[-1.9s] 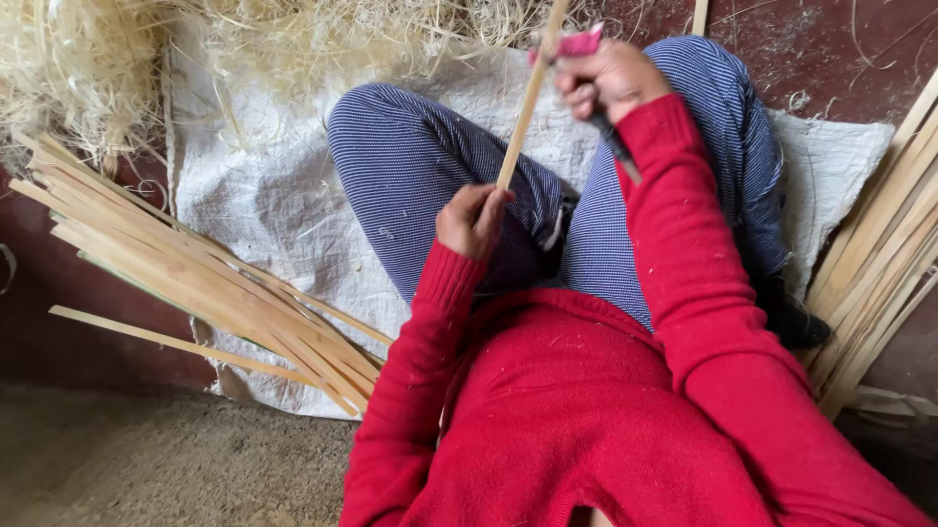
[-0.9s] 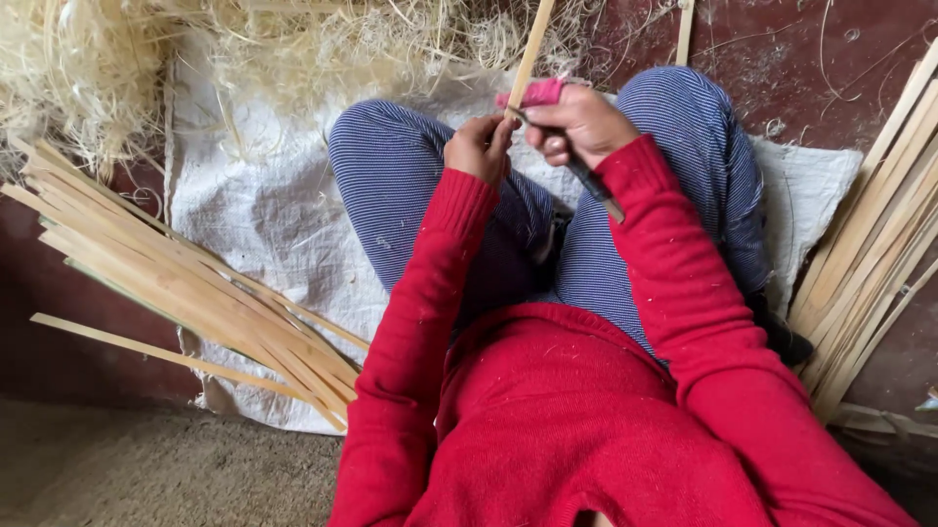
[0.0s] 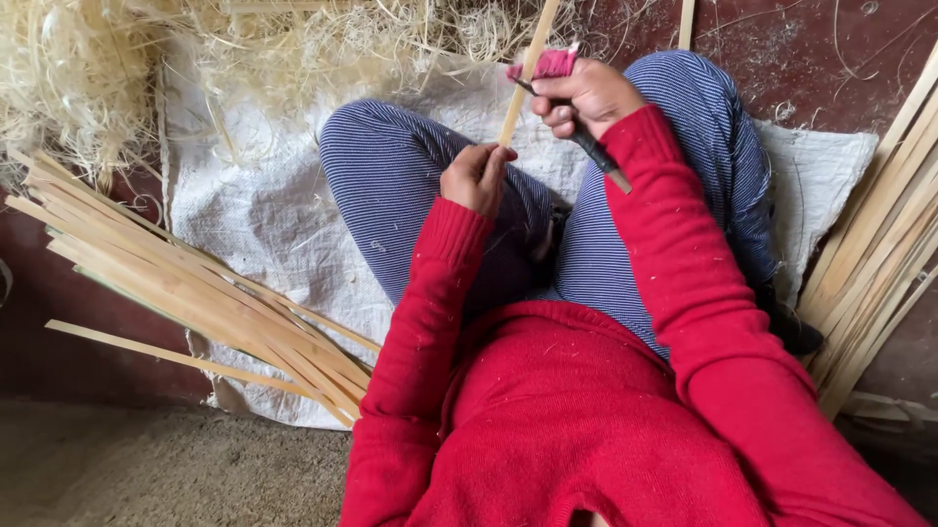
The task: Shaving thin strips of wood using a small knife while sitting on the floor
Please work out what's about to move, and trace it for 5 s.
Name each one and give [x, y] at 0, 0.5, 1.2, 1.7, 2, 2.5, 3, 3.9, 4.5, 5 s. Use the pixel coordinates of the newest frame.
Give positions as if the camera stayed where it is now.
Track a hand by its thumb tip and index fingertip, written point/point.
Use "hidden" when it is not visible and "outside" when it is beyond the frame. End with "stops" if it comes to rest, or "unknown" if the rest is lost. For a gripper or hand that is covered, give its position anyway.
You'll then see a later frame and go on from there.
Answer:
small dark-handled knife: [582, 138] [559, 171] [597, 134] [559, 167] [607, 131] [597, 194] [609, 166] [577, 203] [605, 186] [591, 185]
thin flat wood strip: [519, 97] [508, 87] [515, 120] [510, 76] [551, 108] [554, 73] [556, 68] [574, 66] [554, 97] [556, 94]
left hand: [503, 150]/[513, 156] [493, 150]/[495, 144] [494, 188]/[502, 186] [499, 139]/[504, 139] [525, 177]/[527, 176] [516, 169]/[515, 168] [518, 169]/[517, 167] [517, 171]/[513, 166] [511, 187]/[507, 183] [515, 179]/[509, 177]
right hand: [529, 91]/[523, 84] [498, 137]/[481, 130] [562, 70]/[550, 62] [508, 132]/[489, 129] [573, 69]/[552, 56] [537, 136]/[544, 130] [546, 90]/[555, 89] [516, 159]/[511, 149] [545, 117]/[539, 105] [534, 128]/[526, 105]

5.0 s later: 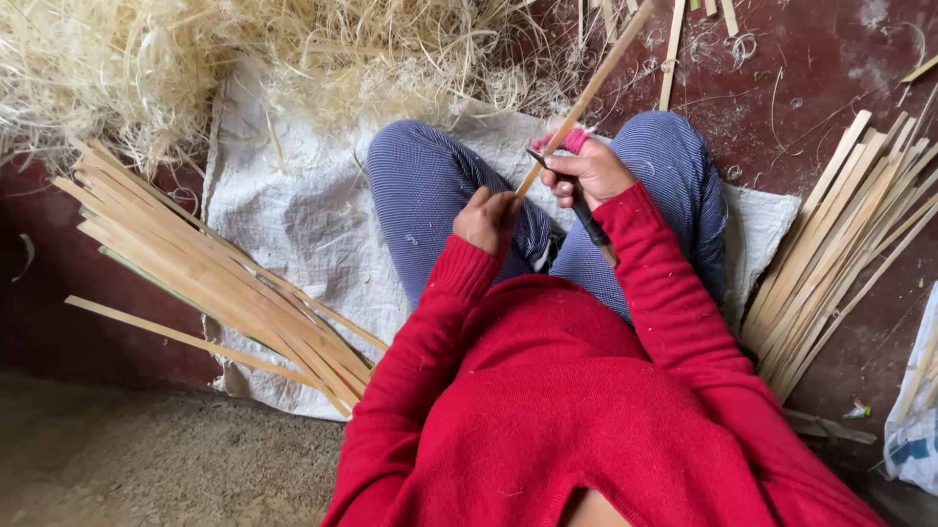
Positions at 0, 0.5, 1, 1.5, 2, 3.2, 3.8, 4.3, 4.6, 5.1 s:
small dark-handled knife: [582, 211] [587, 193] [600, 177] [582, 198] [604, 173] [670, 143] [579, 205] [629, 175] [587, 216] [598, 200]
thin flat wood strip: [558, 138] [535, 159] [534, 165] [533, 159] [536, 173] [516, 189] [529, 164] [507, 174] [532, 151] [539, 168]
left hand: [520, 201]/[516, 199] [511, 203]/[510, 200] [499, 227]/[499, 217] [513, 198]/[511, 198] [511, 221]/[508, 217] [490, 238]/[492, 236] [510, 212]/[508, 210] [484, 222]/[483, 223] [512, 195]/[505, 196] [522, 204]/[519, 209]
right hand: [540, 163]/[535, 144] [542, 151]/[533, 132] [562, 130]/[546, 123] [538, 152]/[531, 137] [563, 125]/[558, 114] [663, 69]/[646, 51] [536, 170]/[528, 154] [606, 95]/[606, 106] [557, 162]/[553, 168] [557, 143]/[558, 141]

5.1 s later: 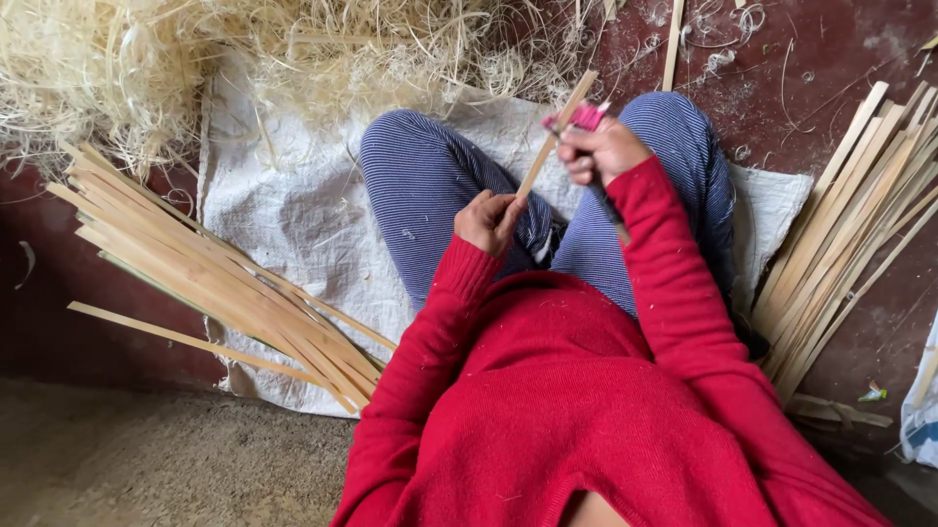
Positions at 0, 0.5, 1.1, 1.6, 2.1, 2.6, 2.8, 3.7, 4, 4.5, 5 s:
small dark-handled knife: [601, 193] [676, 127] [576, 206] [599, 196] [600, 192] [592, 206] [600, 204] [571, 212] [604, 175] [611, 174] [586, 192]
thin flat wood strip: [539, 161] [513, 180] [539, 143] [538, 159] [536, 172] [533, 175] [532, 180] [524, 148] [534, 169] [532, 178] [521, 179]
left hand: [523, 198]/[521, 204] [494, 231]/[495, 233] [522, 186]/[517, 181] [520, 199]/[517, 197] [519, 205]/[515, 203] [520, 204]/[517, 204] [519, 207]/[517, 204] [506, 189]/[504, 189] [515, 207]/[513, 208] [514, 216]/[512, 215] [509, 213]/[508, 211]
right hand: [557, 135]/[559, 133] [682, 49]/[665, 42] [532, 159]/[534, 153] [556, 137]/[556, 130] [558, 139]/[557, 131] [544, 159]/[542, 144] [553, 149]/[550, 137] [522, 164]/[533, 163] [567, 118]/[579, 124] [567, 120]/[572, 118] [540, 154]/[543, 138]

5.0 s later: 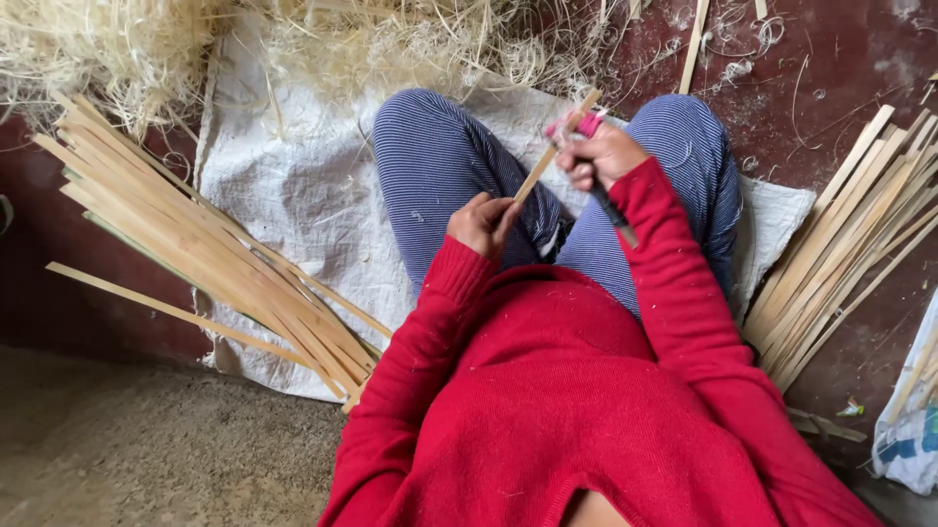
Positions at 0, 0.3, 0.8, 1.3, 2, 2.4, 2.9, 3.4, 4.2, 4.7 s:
small dark-handled knife: [599, 192] [672, 159] [637, 193] [633, 175] [645, 180] [640, 179] [664, 161] [652, 205] [607, 212] [699, 155]
thin flat wood strip: [535, 174] [523, 175] [585, 175] [580, 153] [552, 199] [535, 216] [563, 185] [547, 147] [553, 156] [527, 186]
left hand: [520, 207]/[518, 205] [500, 220]/[502, 215] [583, 193]/[575, 172] [542, 113]/[551, 120] [591, 125]/[633, 61] [503, 65]/[517, 56] [510, 201]/[509, 186] [525, 172]/[519, 168] [534, 174]/[534, 175] [502, 205]/[504, 195]
right hand: [557, 150]/[561, 134] [664, 84]/[650, 83] [665, 102]/[599, 141] [656, 97]/[617, 129] [675, 94]/[614, 98] [663, 93]/[623, 125] [681, 84]/[672, 77] [661, 120]/[656, 87] [585, 146]/[574, 136] [699, 77]/[686, 60]

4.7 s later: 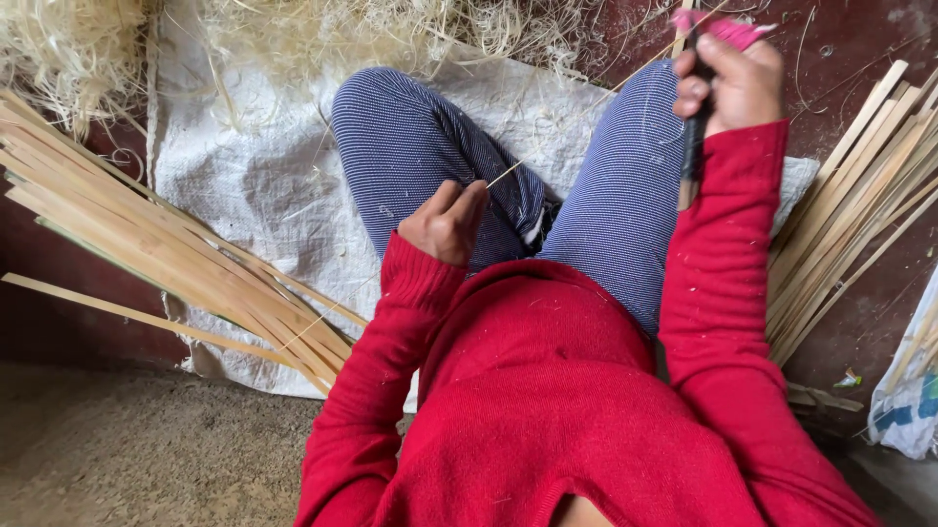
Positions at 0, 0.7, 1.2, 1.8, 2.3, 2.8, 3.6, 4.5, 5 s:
small dark-handled knife: [695, 129] [594, 199] [603, 187] [609, 166] [594, 170] [617, 138] [561, 205] [675, 134] [587, 176]
thin flat wood strip: [507, 173] [504, 141] [537, 129] [531, 130] [535, 131] [530, 148] [516, 125] [490, 169] [498, 176]
left hand: [480, 195]/[483, 183] [485, 176]/[480, 164] [512, 171]/[513, 159] [506, 181]/[503, 181] [513, 178]/[512, 173] [501, 204]/[503, 198] [487, 184]/[484, 186] [460, 220]/[459, 217] [477, 210]/[475, 204]
right hand: [695, 40]/[680, 21] [560, 127]/[555, 126] [562, 121]/[556, 114] [578, 90]/[572, 83] [547, 118]/[537, 98] [575, 81]/[562, 65] [508, 155]/[503, 153] [668, 45]/[655, 29] [542, 124]/[532, 106]

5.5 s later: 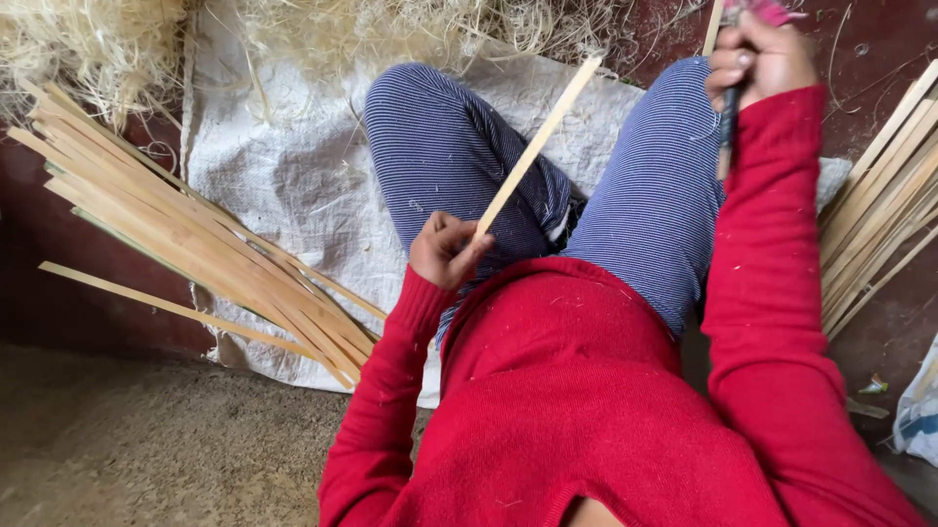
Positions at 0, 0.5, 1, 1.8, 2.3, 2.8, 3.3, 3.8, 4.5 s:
small dark-handled knife: [728, 110] [573, 208] [593, 198] [703, 125] [618, 181] [697, 148] [727, 129] [603, 218] [730, 96]
thin flat wood strip: [516, 174] [527, 130] [538, 140] [514, 217] [210, 203] [625, 72] [666, 69] [606, 100] [558, 154]
left hand: [488, 240]/[483, 224] [495, 187]/[499, 188] [505, 193]/[504, 201] [477, 254]/[478, 260] [316, 103]/[244, 107] [347, 127]/[348, 110] [415, 173]/[415, 158] [522, 199]/[507, 214] [468, 261]/[457, 240]
right hand: [737, 8]/[735, 17] [523, 155]/[532, 153] [543, 144]/[536, 121] [680, 55]/[679, 28] [601, 100]/[608, 142] [715, 58]/[709, 62] [764, 32]/[759, 14] [553, 167]/[552, 167] [719, 1]/[733, 6]

